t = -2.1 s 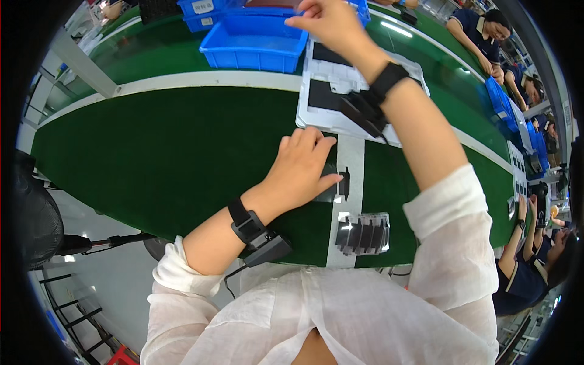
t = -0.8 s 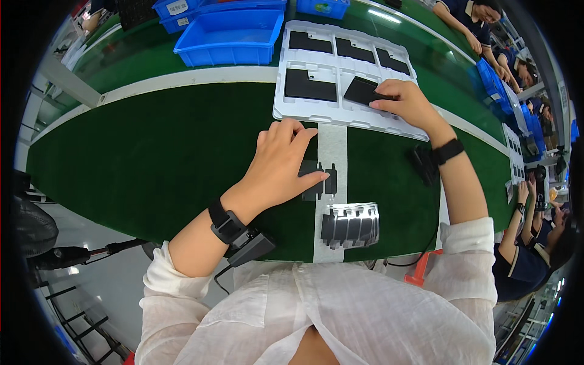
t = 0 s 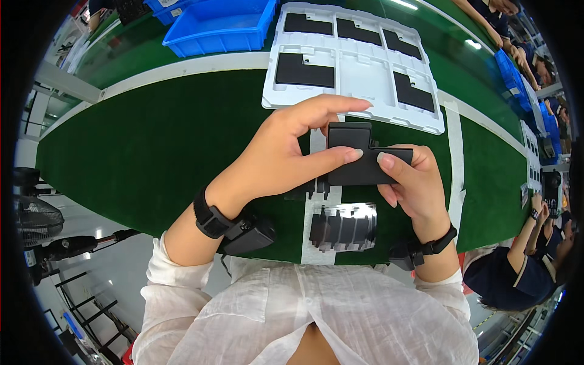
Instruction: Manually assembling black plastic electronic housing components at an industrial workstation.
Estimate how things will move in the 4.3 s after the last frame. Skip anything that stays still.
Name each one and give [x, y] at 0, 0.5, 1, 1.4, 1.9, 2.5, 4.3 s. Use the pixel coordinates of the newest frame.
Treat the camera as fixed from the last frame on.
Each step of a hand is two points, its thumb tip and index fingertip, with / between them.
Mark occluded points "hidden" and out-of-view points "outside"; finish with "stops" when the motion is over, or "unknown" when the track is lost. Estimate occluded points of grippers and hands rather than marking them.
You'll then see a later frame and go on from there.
black L-shaped flat component: [358, 162] [350, 178] [346, 169] [343, 175] [356, 163] [388, 173] hidden
left hand: [343, 160]/[357, 103] [330, 137]/[356, 136] [312, 120]/[356, 103] [304, 126]/[362, 109] [328, 159]/[332, 82] [348, 168]/[372, 119] unknown
right hand: [379, 155]/[370, 168] [373, 171]/[365, 176] [370, 163]/[365, 183] [366, 170]/[357, 182] [394, 162]/[368, 162] [467, 168]/[366, 140] unknown

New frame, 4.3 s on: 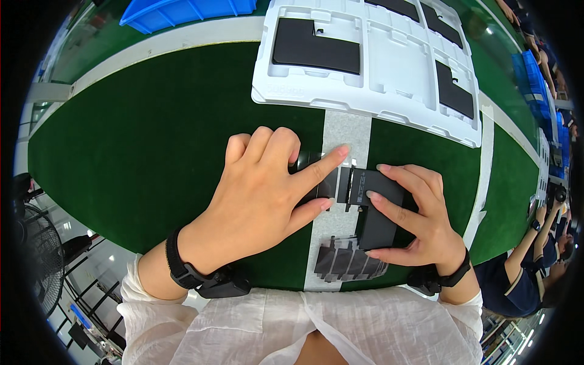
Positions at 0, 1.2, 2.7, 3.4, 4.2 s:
black L-shaped flat component: hidden [380, 200] [410, 206] [386, 174] [354, 158]
clear strip with black adhesive tabs: hidden [321, 184] [319, 201] hidden hidden

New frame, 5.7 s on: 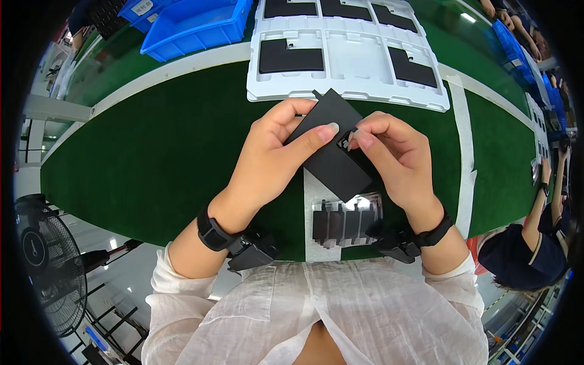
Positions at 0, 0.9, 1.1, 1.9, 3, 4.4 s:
black L-shaped flat component: [328, 146] [333, 169] [335, 170] [320, 152] [327, 181] [339, 174]
left hand: [328, 129]/[327, 114] [337, 132]/[346, 127] [339, 136]/[349, 132] [318, 135]/[334, 90] [321, 176]/[265, 44] [315, 286]/[354, 115]
right hand: [360, 137]/[356, 138] [361, 146]/[362, 145] [362, 145]/[361, 144] [367, 139]/[357, 141] [360, 140]/[328, 167] [357, 155]/[340, 149]

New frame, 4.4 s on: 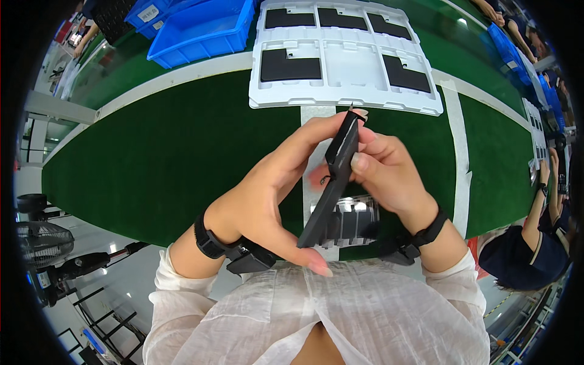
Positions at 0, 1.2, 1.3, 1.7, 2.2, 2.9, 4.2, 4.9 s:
black L-shaped flat component: [335, 173] [341, 167] [344, 162] [334, 156] [330, 151] [356, 205] [353, 62] [354, 68]
left hand: [312, 282]/[347, 118] [338, 229]/[359, 120] [337, 243]/[352, 107] [334, 230]/[337, 90] [338, 201]/[339, 95] [321, 203]/[326, 102] [329, 140]/[321, 126] [329, 141]/[324, 134]
right hand: [351, 157]/[336, 151] [374, 142]/[379, 148] [385, 135]/[387, 146] [358, 145]/[341, 154] [353, 139]/[339, 148] [352, 162]/[335, 182] [380, 52]/[379, 63] [381, 69]/[392, 73]

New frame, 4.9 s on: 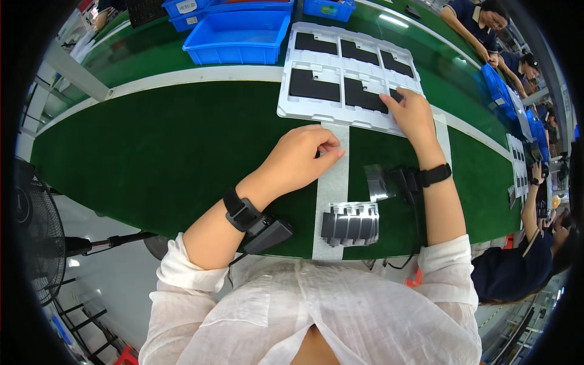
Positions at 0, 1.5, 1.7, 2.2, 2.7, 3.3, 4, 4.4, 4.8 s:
black L-shaped flat component: [404, 108] [404, 108] [404, 108] [404, 108] [404, 108] [410, 103] [357, 149] stops
small clear backing film: [377, 182] [363, 100] [277, 22] hidden hidden hidden hidden hidden hidden
left hand: [340, 155]/[334, 149] [320, 154]/[318, 138] [326, 156]/[329, 141] [331, 163]/[337, 149] [324, 160]/[326, 133] [322, 162]/[317, 126] [314, 161]/[317, 128] [313, 173]/[320, 159] [313, 171]/[323, 145]
right hand: [385, 100]/[393, 104] [359, 100]/[371, 95] [275, 32]/[282, 20] [256, 43]/[263, 46] [409, 88]/[411, 79] [424, 118]/[440, 114] [380, 144]/[370, 154] stops

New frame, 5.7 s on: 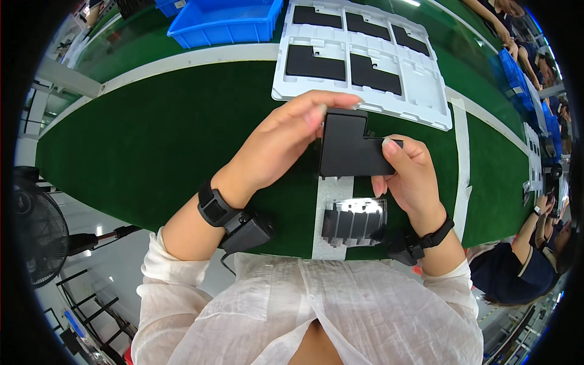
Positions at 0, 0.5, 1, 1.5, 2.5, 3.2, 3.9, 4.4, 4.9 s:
black L-shaped flat component: [352, 151] [349, 160] [345, 159] [363, 160] [385, 170] [372, 171] [370, 170] hidden hidden
left hand: [325, 113]/[354, 111] [325, 109]/[356, 100] [315, 110]/[350, 97] [344, 152]/[352, 84] [346, 138]/[376, 122] [321, 181]/[337, 142] [319, 174]/[340, 136] unknown
right hand: [384, 143]/[369, 155] [376, 155]/[363, 162] [376, 152]/[362, 161] [425, 165]/[378, 149] [453, 147]/[359, 131] [380, 216]/[372, 167] [380, 211]/[370, 168] unknown

